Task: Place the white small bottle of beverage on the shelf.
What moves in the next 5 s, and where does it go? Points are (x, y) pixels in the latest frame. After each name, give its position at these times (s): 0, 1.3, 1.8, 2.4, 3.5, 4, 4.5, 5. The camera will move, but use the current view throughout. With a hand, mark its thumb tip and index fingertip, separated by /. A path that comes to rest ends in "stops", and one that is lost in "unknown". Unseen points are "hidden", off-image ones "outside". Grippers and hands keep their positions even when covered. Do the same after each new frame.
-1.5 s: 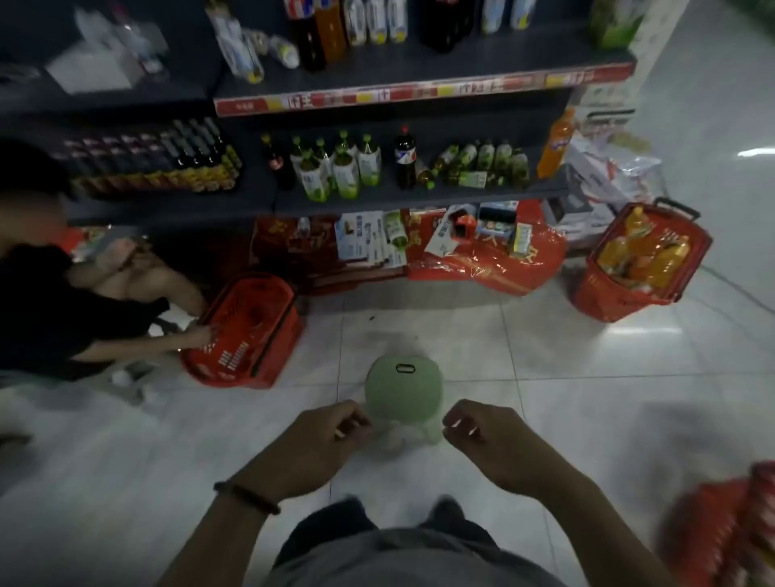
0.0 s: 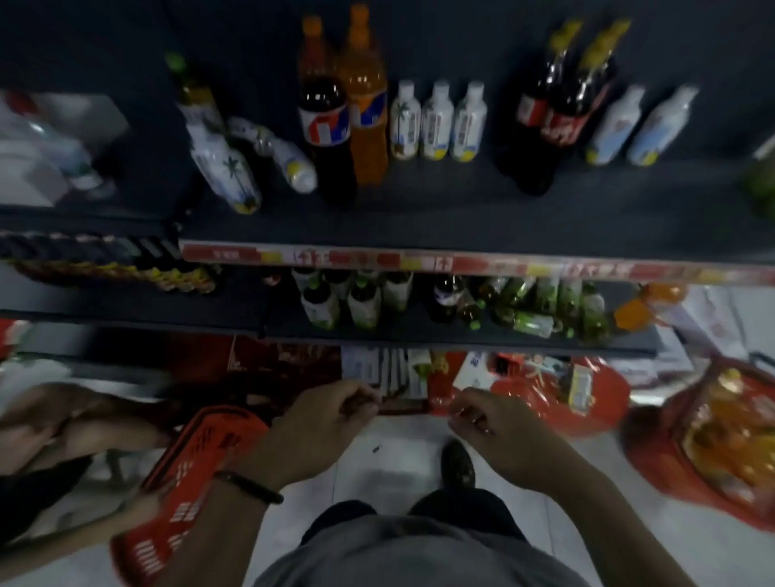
small white palm-print bottle: (230, 177) (237, 183) (262, 195) (278, 203) (451, 161) (440, 142) stops
small white palm-print bottle: (208, 148) (210, 160) (212, 158) (224, 204) (414, 169) (407, 142) stops
left hand: (374, 405)/(381, 403) (202, 183)/(172, 148) (218, 158)/(201, 139) (236, 220)/(217, 186) (431, 175)/(403, 159) (424, 186)/(399, 156) (425, 183)/(397, 152) (336, 194)/(341, 183)
right hand: (451, 421)/(451, 421) (220, 185)/(232, 155) (235, 203)/(267, 185) (260, 223)/(277, 181) (438, 185)/(456, 149) (441, 158)/(454, 142) (444, 166)/(454, 153) (389, 187)/(388, 182)

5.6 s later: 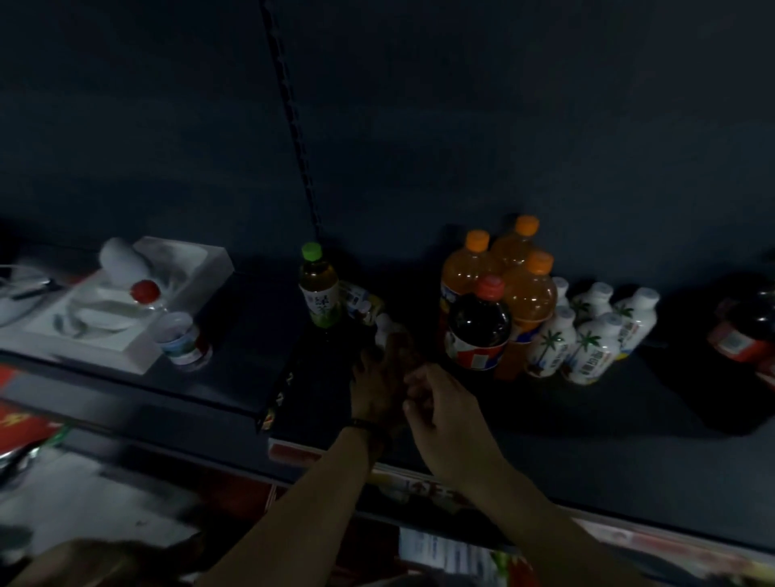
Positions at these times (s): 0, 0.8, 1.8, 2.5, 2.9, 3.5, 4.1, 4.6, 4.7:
small white palm-print bottle: (392, 339) (312, 377) (323, 410) (601, 433) (582, 399) (550, 371) stops
small white palm-print bottle: (361, 303) (352, 311) (384, 419) (665, 445) (659, 385) (641, 353) stops
left hand: (418, 366)/(387, 338) (318, 396)/(297, 382) (341, 434)/(324, 406) (627, 481)/(585, 415) (606, 429)/(557, 381) (562, 406)/(515, 383) (604, 456)/(563, 410) outside outside
right hand: (405, 398)/(404, 383) (356, 336)/(344, 288) (368, 462)/(379, 412) (648, 476)/(664, 431) (649, 408)/(669, 373) (635, 373)/(658, 357) (673, 421)/(679, 408) outside outside

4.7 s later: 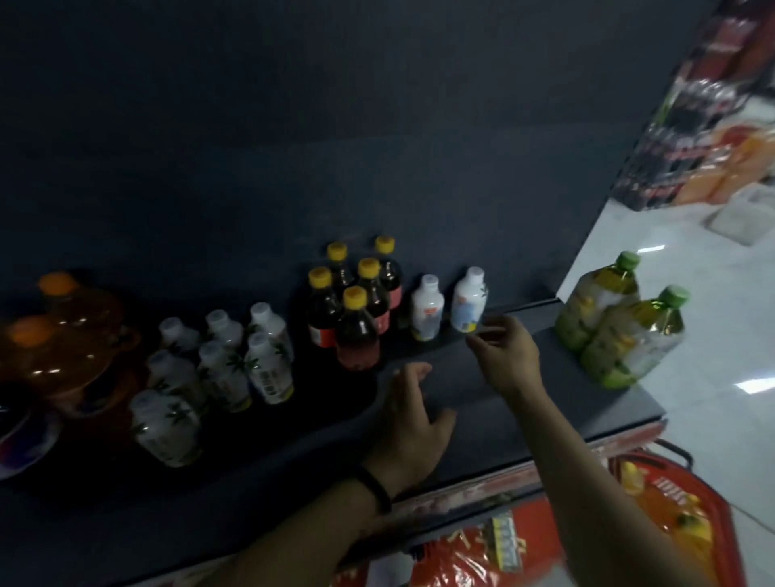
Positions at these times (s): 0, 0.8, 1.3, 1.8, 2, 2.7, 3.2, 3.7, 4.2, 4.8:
small white palm-print bottle: (469, 300) (460, 343) (426, 371) (413, 396) (404, 410) (286, 442) (218, 428) (215, 417) stops
small white palm-print bottle: (426, 309) (426, 309) (428, 307) (445, 347) (442, 378) (340, 421) (280, 411) (266, 401) stops
left hand: (451, 413)/(432, 372) (461, 379)/(443, 345) (458, 391)/(424, 360) (443, 416)/(409, 382) (436, 426)/(398, 394) (319, 458)/(273, 430) (247, 454)/(179, 447) (223, 452)/(186, 443) (227, 450)/(148, 441) (182, 528)/(154, 515)
right hand: (468, 337)/(483, 329) (466, 372)/(467, 344) (426, 329)/(442, 301) (444, 384)/(453, 343) (444, 412)/(439, 368) (338, 470)/(353, 414) (276, 448)/(298, 398) (267, 431)/(289, 397) (261, 431)/(288, 397) (284, 476)/(302, 446)

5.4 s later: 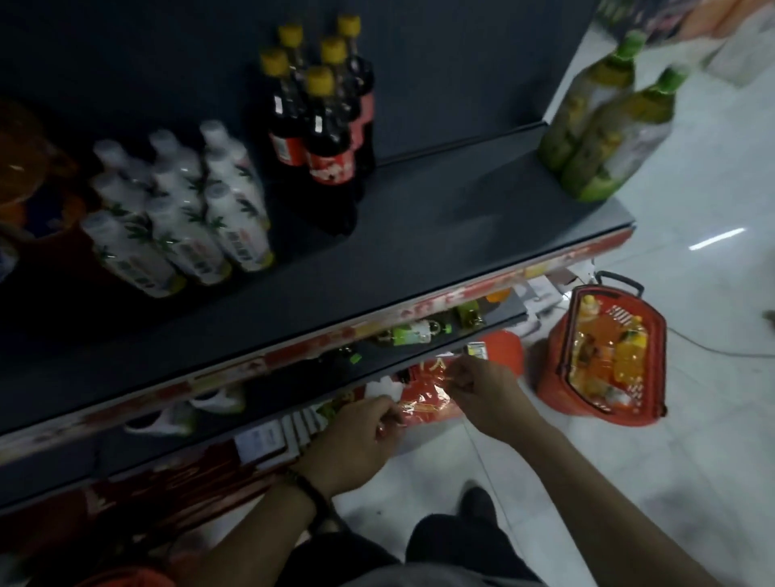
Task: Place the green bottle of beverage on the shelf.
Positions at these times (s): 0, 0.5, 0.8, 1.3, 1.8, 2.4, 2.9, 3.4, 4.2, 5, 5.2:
green tea bottle with green cap: (414, 333) (414, 333) (419, 330) (429, 351) (461, 422) (211, 433) outside outside outside outside outside
green tea bottle with green cap: (469, 313) (469, 313) (468, 299) (468, 330) (504, 404) (284, 405) outside outside outside outside outside
left hand: (405, 428)/(406, 425) (443, 371)/(435, 349) (420, 353)/(407, 322) (441, 367)/(423, 350) (481, 409)/(469, 404) (248, 452)/(219, 391) outside outside outside outside outside
right hand: (446, 384)/(447, 378) (491, 343)/(493, 330) (463, 331)/(463, 311) (458, 338)/(473, 334) (503, 433)/(488, 407) (275, 443)/(270, 364) outside outside outside outside outside

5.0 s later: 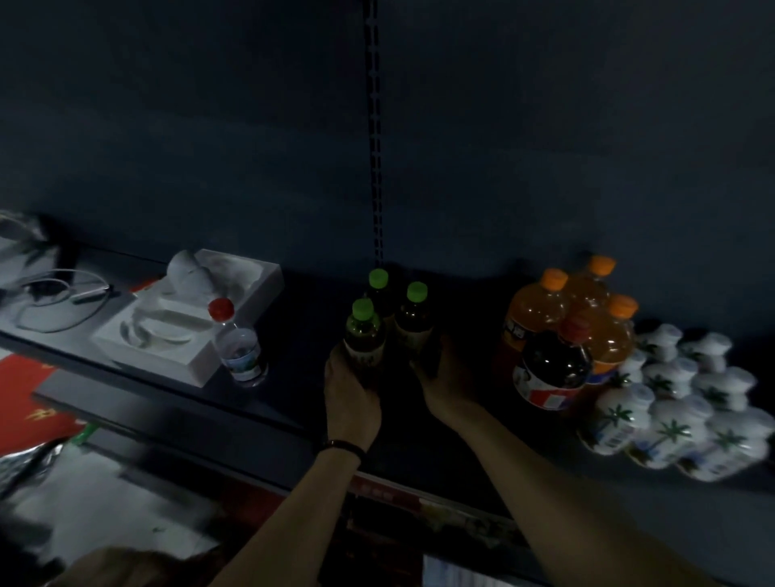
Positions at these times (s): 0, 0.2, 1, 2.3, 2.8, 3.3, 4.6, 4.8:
green tea bottle with green cap: hidden hidden hidden outside outside outside (370, 459) (364, 436)
green tea bottle with green cap: hidden hidden hidden outside outside outside (417, 384) (410, 363)
left hand: (367, 368)/(350, 343) (365, 397)/(332, 367) outside outside outside outside (395, 465)/(362, 436) (391, 448)/(358, 414)
right hand: (410, 357)/(434, 327) (427, 394)/(428, 379) outside outside outside outside (407, 413)/(421, 364) (397, 393)/(420, 343)

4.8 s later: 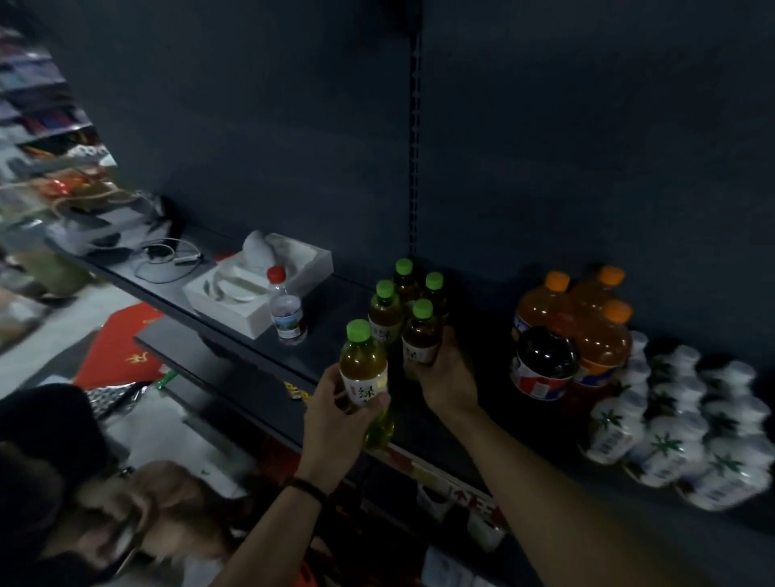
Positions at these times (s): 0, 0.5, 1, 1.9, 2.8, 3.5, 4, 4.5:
green tea bottle with green cap: (366, 384) (379, 365) (453, 323) (465, 324) (469, 329) hidden hidden hidden
green tea bottle with green cap: (421, 343) (420, 332) (421, 322) (421, 322) (421, 322) hidden hidden hidden
left hand: (387, 400)/(365, 368) (394, 385)/(378, 352) (476, 353)/(450, 313) (430, 342)/(418, 295) outside outside outside outside
right hand: (405, 365)/(432, 327) (414, 357)/(428, 334) (439, 286)/(456, 280) (461, 296)/(476, 295) outside outside outside outside

